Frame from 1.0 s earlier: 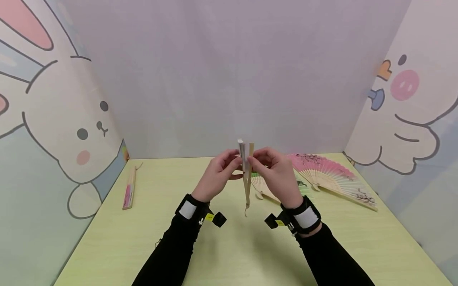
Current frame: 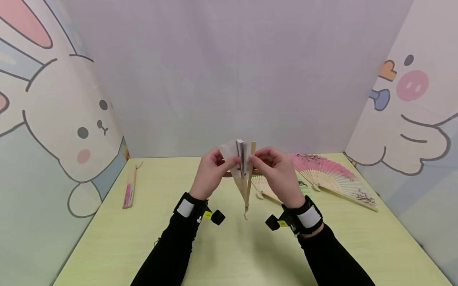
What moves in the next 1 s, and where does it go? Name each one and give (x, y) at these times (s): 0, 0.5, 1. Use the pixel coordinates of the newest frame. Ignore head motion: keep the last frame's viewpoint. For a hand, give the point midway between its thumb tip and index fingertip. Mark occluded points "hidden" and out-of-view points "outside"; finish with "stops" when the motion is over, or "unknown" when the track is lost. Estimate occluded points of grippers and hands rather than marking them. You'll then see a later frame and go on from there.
white patterned folding fan: (243, 169) (247, 160) hidden
right hand: (254, 159) (265, 150) unknown

